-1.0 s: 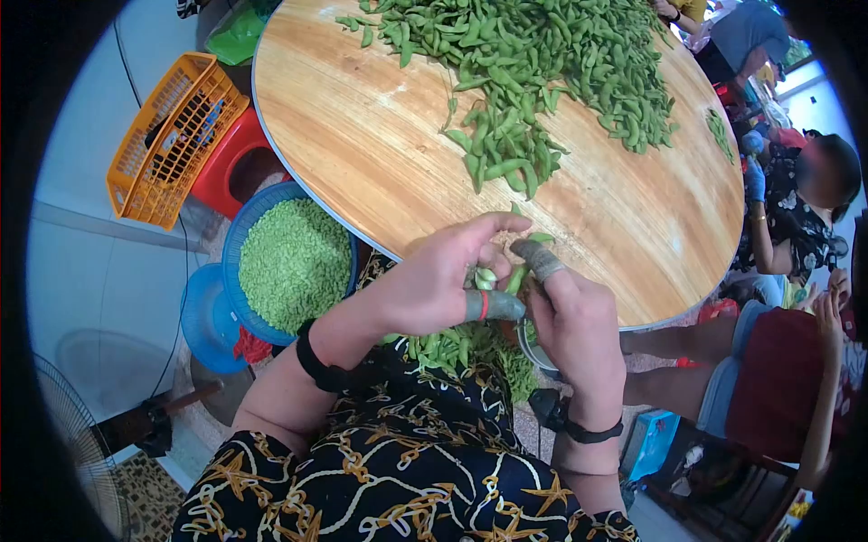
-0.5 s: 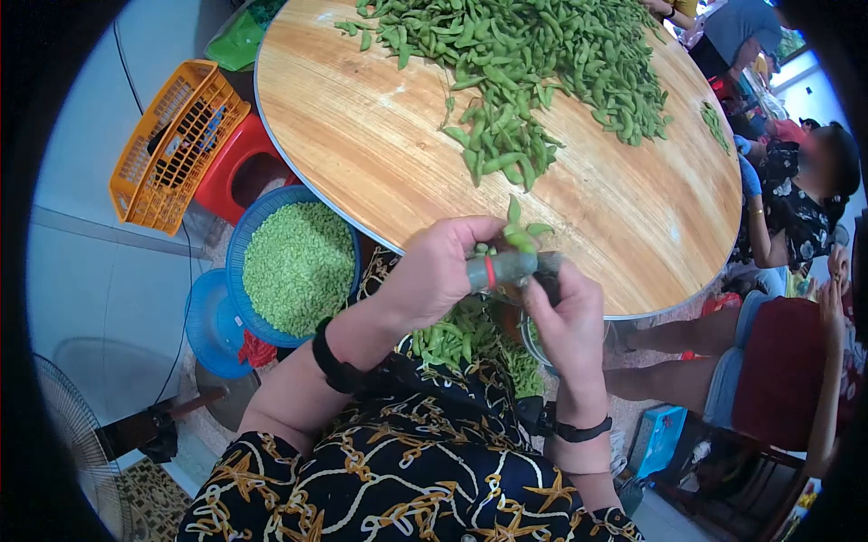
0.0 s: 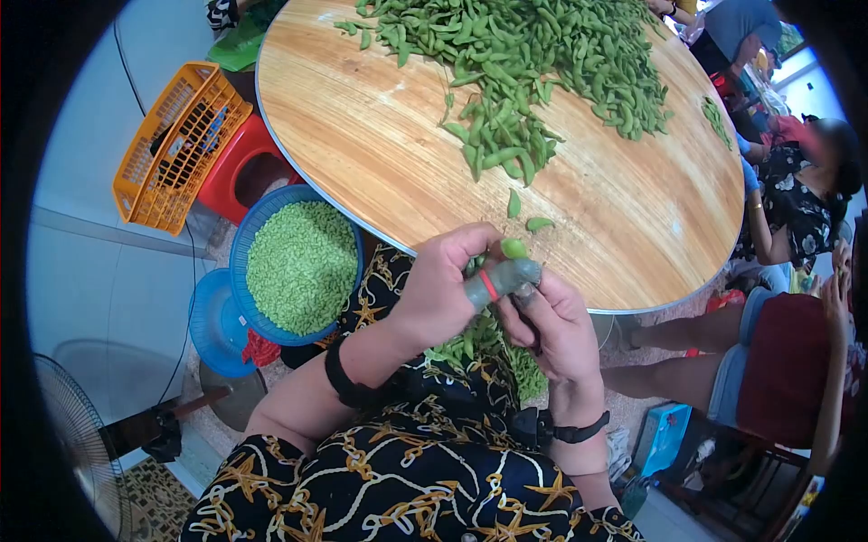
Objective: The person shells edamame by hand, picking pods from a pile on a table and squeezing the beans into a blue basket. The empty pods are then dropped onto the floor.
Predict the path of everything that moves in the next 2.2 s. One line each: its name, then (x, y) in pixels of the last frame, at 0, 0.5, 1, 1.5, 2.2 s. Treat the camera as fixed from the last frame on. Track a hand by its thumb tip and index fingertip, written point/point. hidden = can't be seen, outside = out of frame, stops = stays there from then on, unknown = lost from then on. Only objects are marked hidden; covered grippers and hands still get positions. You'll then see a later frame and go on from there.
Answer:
green edamame pod: (514, 251) (501, 246) (500, 236) (501, 246) (501, 281)
handful of shelled edamame beans: (476, 263) (475, 261) (462, 246) stops
left hand: (515, 270)/(508, 264) (529, 266)/(506, 251) (503, 247)/(500, 225) (487, 263)/(495, 225) (493, 269)/(505, 267)
right hand: (522, 282)/(499, 285) (519, 282)/(511, 283) (515, 266)/(507, 282) (507, 271)/(508, 271) (500, 302)/(495, 294)

